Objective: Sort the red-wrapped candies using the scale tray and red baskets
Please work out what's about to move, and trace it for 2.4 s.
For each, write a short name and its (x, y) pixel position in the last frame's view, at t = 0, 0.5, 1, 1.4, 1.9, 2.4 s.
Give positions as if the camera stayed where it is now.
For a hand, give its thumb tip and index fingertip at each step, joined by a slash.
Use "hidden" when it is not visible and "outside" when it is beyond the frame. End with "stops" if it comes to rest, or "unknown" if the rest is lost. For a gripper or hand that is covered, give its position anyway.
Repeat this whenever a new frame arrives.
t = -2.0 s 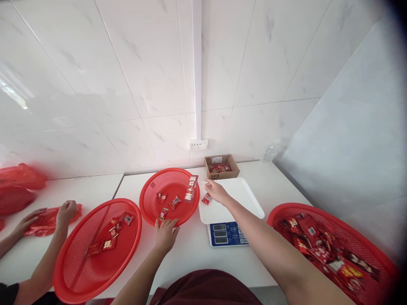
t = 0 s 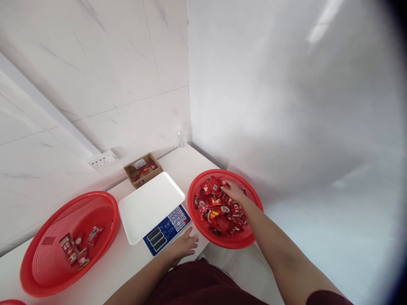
red candy with round logo: hidden (213, 198) (213, 198) (229, 188) (220, 193) (156, 238)
handful of small red candies: hidden hidden hidden hidden (227, 195) (160, 248)
left hand: (198, 234)/(194, 227) (207, 225)/(206, 224) (210, 226)/(210, 227) (209, 223)/(209, 225) (196, 220)/(195, 222) (156, 230)/(164, 234)
right hand: (221, 187)/(223, 180) (216, 211)/(211, 205) (211, 208)/(209, 196) (227, 194)/(227, 188) (219, 198)/(219, 191) (163, 235)/(156, 226)

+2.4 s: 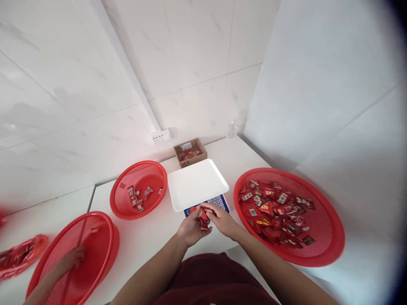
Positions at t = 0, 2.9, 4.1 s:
red candy with round logo: (204, 213) (199, 194) (199, 194)
handful of small red candies: (203, 222) (190, 242) (174, 248)
left hand: (200, 206)/(207, 212) (197, 232)/(195, 227) (181, 237)/(180, 233)

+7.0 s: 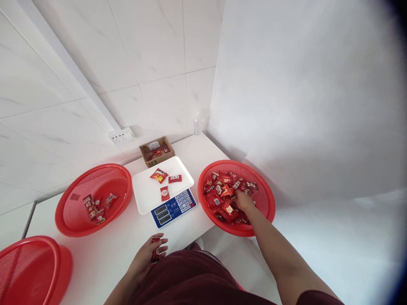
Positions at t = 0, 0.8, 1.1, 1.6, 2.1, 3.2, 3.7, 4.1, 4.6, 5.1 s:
red plastic basket: (94, 200) (94, 200) (94, 200) (94, 200) (94, 200) (94, 200) (94, 200) (93, 210) (91, 225) (42, 298)
red plastic basket: (28, 273) (28, 273) (28, 273) (28, 273) (28, 273) (28, 273) (28, 273) (28, 273) outside outside
handful of small red candies: (156, 252) (152, 255) (149, 257) (154, 252) (152, 232) (166, 185) stops
small red and white candy: (235, 198) (191, 191) (170, 190) stops
left hand: (163, 240)/(163, 235) (154, 250)/(152, 242) (148, 255)/(145, 246) (151, 251)/(151, 244) (147, 226)/(148, 223) (140, 247)/(143, 243) (92, 235)/(84, 228) unknown
right hand: (234, 201)/(233, 196) (192, 184)/(192, 186) (180, 184)/(181, 181) (170, 191)/(173, 178) (204, 208)/(204, 198) (207, 214)/(209, 206) (211, 213)/(211, 205) stops

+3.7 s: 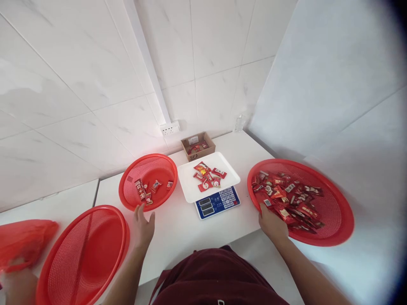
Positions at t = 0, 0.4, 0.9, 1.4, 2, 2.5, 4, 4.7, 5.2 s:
red plastic basket: (148, 182) (149, 190) (151, 203) (64, 283) stops
red plastic basket: (83, 257) (83, 257) (74, 253) (103, 195) (110, 190) (115, 187) (151, 188) (151, 199) (151, 202)
red candy with white label: (219, 173) (219, 173) (219, 173) (219, 173) (219, 173) (219, 173) (219, 173) (220, 176) (183, 183)
small red and white candy: (216, 182) (216, 182) (216, 182) (216, 182) (216, 182) (216, 182) (216, 182) (220, 182) (190, 197)
right hand: (262, 212)/(260, 205) (262, 213)/(260, 205) (262, 213)/(259, 205) (263, 213)/(259, 206) (261, 212)/(260, 206) (260, 212)/(260, 206) (224, 190)/(225, 178) (219, 181)/(218, 175) unknown

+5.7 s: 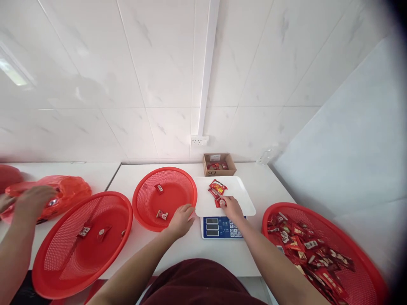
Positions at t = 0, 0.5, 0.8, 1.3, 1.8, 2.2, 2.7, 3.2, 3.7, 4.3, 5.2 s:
red and yellow candy packet: (218, 187) (218, 187) (218, 187) (218, 187) (218, 187) (215, 186) (170, 205) stops
red candy with round logo: (221, 202) (210, 204) (197, 209) (177, 207) hidden hidden hidden hidden hidden hidden hidden
large red and white candy packet: hidden hidden hidden hidden hidden hidden hidden hidden hidden (284, 233) (303, 232)
left hand: (194, 219)/(197, 212) (209, 203)/(207, 202) (193, 205)/(192, 204) (180, 194)/(179, 200) (172, 197)/(172, 198) (188, 222)/(189, 213) (183, 217)/(183, 207) (200, 227)/(201, 216) (221, 234)/(222, 222) (228, 242)/(229, 229) (270, 241)/(263, 231)
right hand: (223, 204)/(220, 199) (209, 206)/(207, 201) (202, 199)/(200, 194) (191, 197)/(188, 185) (204, 195)/(203, 193) (218, 194)/(215, 185) (201, 191)/(203, 178) (289, 242)/(295, 236) (298, 243)/(289, 228) (294, 240)/(291, 232) (326, 251)/(323, 247)

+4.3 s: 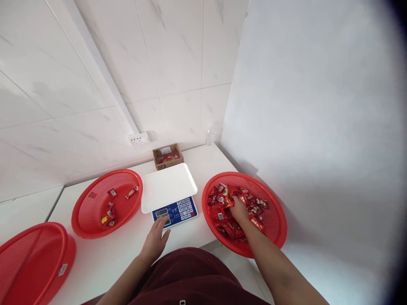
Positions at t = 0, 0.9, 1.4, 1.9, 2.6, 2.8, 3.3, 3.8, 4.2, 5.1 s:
large red and white candy packet: (226, 201) (223, 197) (173, 202) (167, 188) stops
dark red candy with white logo: hidden (232, 205) (194, 219) (189, 216) (163, 219) (160, 225) (153, 192) stops
slim red candy packet: hidden hidden (190, 237) (185, 233) (160, 239) (161, 243) (173, 232) (163, 214) (146, 183) (152, 183)
red candy with cream label: hidden (229, 228) (203, 234) (197, 231) (175, 238) (175, 240) (185, 230) (175, 220) (182, 223) (169, 220)
left hand: (167, 229)/(169, 217) (190, 215)/(192, 208) (169, 196)/(171, 198) (149, 208)/(148, 196) (166, 220)/(169, 219) (166, 218)/(167, 223) (155, 195)/(151, 191) (172, 220)/(173, 221) (154, 184)/(154, 187) (171, 218)/(170, 215)
right hand: (230, 203)/(229, 198) (230, 207)/(232, 204) (196, 220)/(199, 219) (191, 217)/(194, 216) (164, 223)/(168, 221) (163, 224)/(167, 223) (177, 214)/(181, 215) (170, 206)/(174, 209) (182, 213)/(188, 208) (177, 210)/(181, 206)

